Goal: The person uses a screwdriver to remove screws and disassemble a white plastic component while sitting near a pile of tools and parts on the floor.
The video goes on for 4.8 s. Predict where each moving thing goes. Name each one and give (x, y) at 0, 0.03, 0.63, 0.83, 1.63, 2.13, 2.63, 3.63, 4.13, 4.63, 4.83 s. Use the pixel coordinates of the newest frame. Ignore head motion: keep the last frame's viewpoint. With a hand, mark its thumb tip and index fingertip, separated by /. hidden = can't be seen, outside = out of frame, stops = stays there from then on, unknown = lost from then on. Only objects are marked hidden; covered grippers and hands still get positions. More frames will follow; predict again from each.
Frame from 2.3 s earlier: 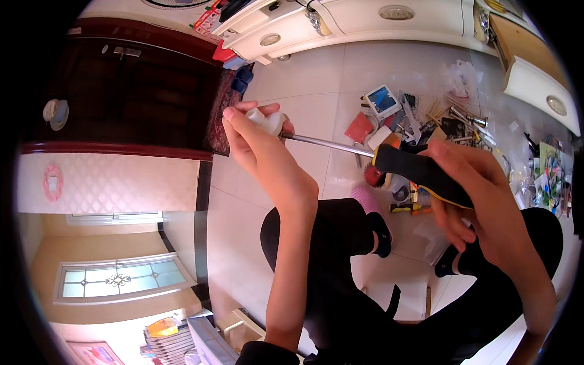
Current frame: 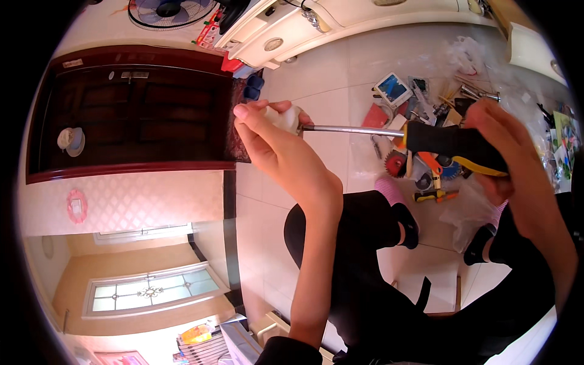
black and yellow screwdriver: (433, 140) (432, 137) (452, 133) (422, 127) (417, 112) (441, 91) (419, 102) (416, 98) (424, 84) (438, 81) (411, 89)
white plastic component with metal insert: (286, 120) (285, 122) (303, 119) (290, 128) (284, 127) (291, 112) (277, 124) (287, 119) (285, 116) (298, 109) (283, 124)
small metal screw: hidden hidden (322, 127) (305, 136) (300, 133) (309, 118) (296, 127) (302, 123) (304, 120) (318, 113) (300, 128)
left hand: (245, 104)/(277, 103) (246, 103)/(279, 103) (260, 101)/(297, 100) (253, 109)/(286, 110) (245, 109)/(280, 110) (245, 102)/(279, 104) (237, 109)/(268, 106) (240, 109)/(271, 106) (242, 108)/(276, 104) (248, 105)/(284, 103) (242, 118)/(273, 112)
right hand: (477, 114)/(466, 145) (478, 112)/(472, 137) (504, 184)/(534, 125) (483, 123)/(478, 100) (487, 130)/(466, 57) (495, 85)/(489, 77) (493, 63)/(461, 72) (486, 111)/(468, 46) (477, 71)/(473, 55) (489, 32)/(477, 68) (469, 68)/(463, 65)

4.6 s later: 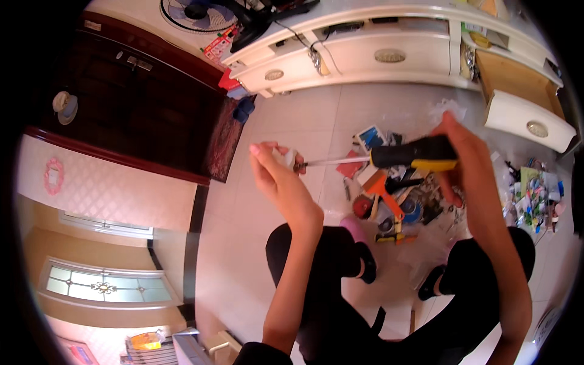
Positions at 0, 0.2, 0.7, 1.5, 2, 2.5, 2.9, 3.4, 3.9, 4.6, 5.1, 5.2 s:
black and yellow screwdriver: (394, 155) (373, 162) (378, 166) (385, 166) (392, 161) (394, 163) (410, 159) (428, 140) (428, 199) (376, 215) (380, 209) (383, 206)
white plastic component with metal insert: (288, 159) (273, 167) (280, 168) (285, 168) (289, 166) (290, 166) (283, 160) (306, 162) (325, 153) (349, 159) (363, 158) (355, 153)
small metal screw: (302, 165) (286, 173) (292, 172) (296, 172) (299, 172) (299, 172) hidden hidden hidden (364, 170) (376, 165) (377, 168)
left hand: (252, 148)/(278, 151) (242, 156)/(266, 156) (251, 156)/(274, 157) (256, 154)/(278, 156) (263, 152)/(284, 156) (264, 151)/(283, 157) (258, 149)/(278, 153) (284, 150)/(300, 151) (301, 134)/(320, 138) (339, 133)/(360, 140) (355, 136)/(370, 139) (341, 131)/(359, 135)
right hand: (440, 123)/(427, 145) (416, 151)/(413, 147) (421, 142)/(416, 149) (437, 135)/(421, 153) (440, 139)/(427, 137) (431, 141)/(418, 154) (446, 133)/(437, 141) (470, 114)/(450, 128) (441, 140)/(433, 156) (371, 177)/(376, 175) (382, 168)/(383, 168) (383, 170)/(386, 168)

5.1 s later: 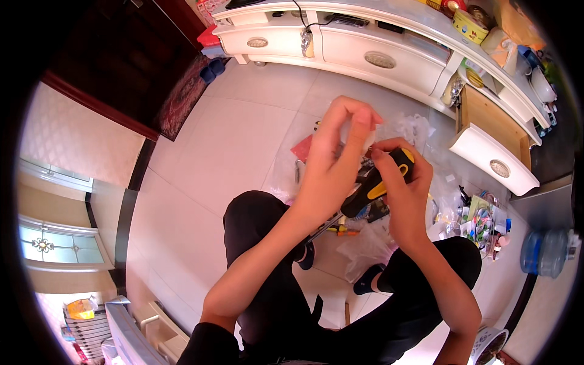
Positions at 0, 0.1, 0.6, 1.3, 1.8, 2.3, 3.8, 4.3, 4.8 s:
black and yellow screwdriver: (363, 194) (367, 193) (384, 191) (390, 200) (393, 201) (389, 206) (378, 207) stops
white plastic component with metal insert: (367, 139) (357, 132) (334, 124) (338, 129) (341, 133) (336, 142) (327, 140) stops
small metal screw: (370, 151) (371, 154) (371, 172) (379, 177) (383, 177) (380, 180) (366, 179) (367, 183) (362, 184)
left hand: (369, 115)/(377, 124) (353, 106)/(365, 116) (326, 120)/(328, 104) (348, 151)/(337, 108) (352, 155)/(350, 124) (352, 160)/(350, 145) (346, 159)/(341, 148) (341, 157)/(337, 148) (341, 158)/(336, 148)
right hand: (377, 155)/(376, 155) (377, 157)/(378, 156) (368, 178)/(379, 168) (379, 181)/(384, 170) (378, 182)/(389, 174) (375, 187)/(384, 175) (356, 185)/(367, 173) (364, 193)/(368, 176) (363, 193)/(366, 176)

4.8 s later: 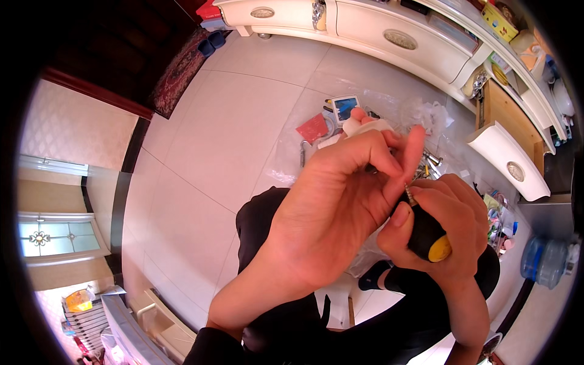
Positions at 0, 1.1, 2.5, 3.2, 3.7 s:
black and yellow screwdriver: (423, 234) (416, 225) (404, 220) (400, 217) (396, 217)
white plastic component with metal insert: (368, 128) (358, 125) (347, 123) (342, 124) (337, 124)
small metal screw: (410, 196) (402, 187) (387, 186) (381, 184) (377, 185)
left hand: (392, 161)/(384, 144) (381, 156)/(374, 141) (362, 152)/(354, 144) (356, 151)/(351, 145) (355, 155)/(350, 150)
right hand: (406, 205)/(421, 189) (394, 198)/(412, 182) (376, 194)/(395, 184) (369, 192)/(390, 186) (364, 193)/(385, 186)

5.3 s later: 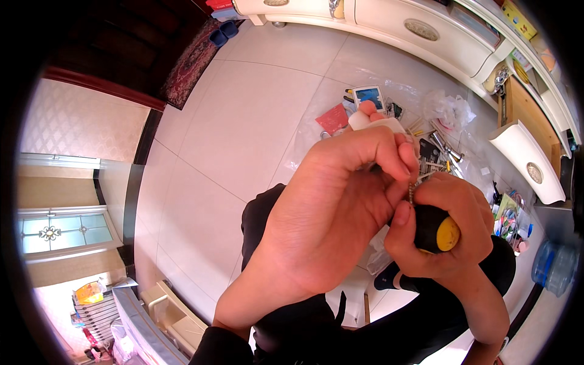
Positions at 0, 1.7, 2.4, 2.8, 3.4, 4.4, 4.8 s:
black and yellow screwdriver: (430, 228) (453, 222) (469, 198) (478, 190) (476, 193) (477, 204) (469, 232)
white plastic component with metal insert: (378, 124) (379, 130) (401, 126) (419, 124) (416, 130) (432, 140) (428, 137)
small metal screw: (412, 195) (436, 189) hidden hidden hidden hidden (454, 198)
left hand: (396, 157)/(390, 151) (398, 170)/(401, 131) (422, 161)/(433, 139) (447, 183)/(421, 110) (426, 172)/(422, 116) (442, 191)/(425, 121) (448, 192)/(426, 123)
right hand: (398, 203)/(421, 196) (431, 208)/(446, 199) (450, 175)/(454, 172) (457, 174)/(463, 173) (450, 175)/(460, 181) (452, 189)/(464, 189) (447, 209)/(467, 204)

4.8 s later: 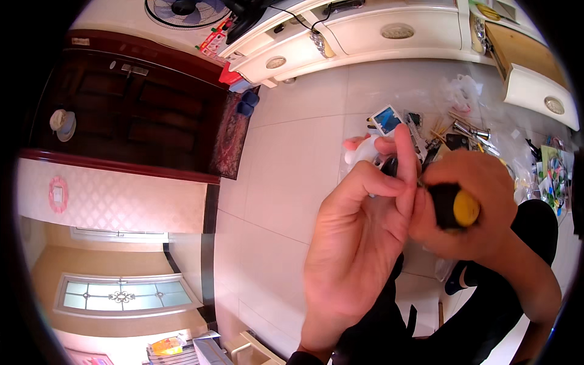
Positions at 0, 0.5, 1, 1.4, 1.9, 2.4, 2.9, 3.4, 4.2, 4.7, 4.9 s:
black and yellow screwdriver: (447, 205) (440, 234) (446, 234) (443, 234) (441, 227) (437, 226) (435, 224) (442, 238) (436, 179) (433, 187) (441, 187)
white plastic component with metal insert: (366, 153) (363, 151) (368, 153) (367, 152) (365, 151) (363, 152) (364, 154) (369, 150) (358, 152) (348, 154) (353, 158)
small metal screw: (420, 183) (418, 202) (425, 201) (421, 201) (420, 197) (415, 198) (415, 198) (421, 210) hidden hidden hidden
left hand: (389, 183)/(371, 142) (390, 185)/(367, 145) (399, 192)/(365, 143) (397, 186)/(376, 140) (396, 188)/(363, 138) (397, 187)/(361, 139) (391, 192)/(352, 132) (390, 186)/(363, 140) (380, 182)/(360, 144) (369, 183)/(336, 141) (387, 187)/(339, 139)
right hand: (422, 194)/(430, 183) (417, 210)/(433, 199) (421, 205)/(439, 196) (418, 209)/(437, 197) (417, 206)/(433, 194) (415, 209)/(429, 195) (409, 208)/(428, 194) (419, 217)/(432, 207) (403, 170)/(419, 166) (405, 177)/(414, 168) (410, 176)/(419, 167)

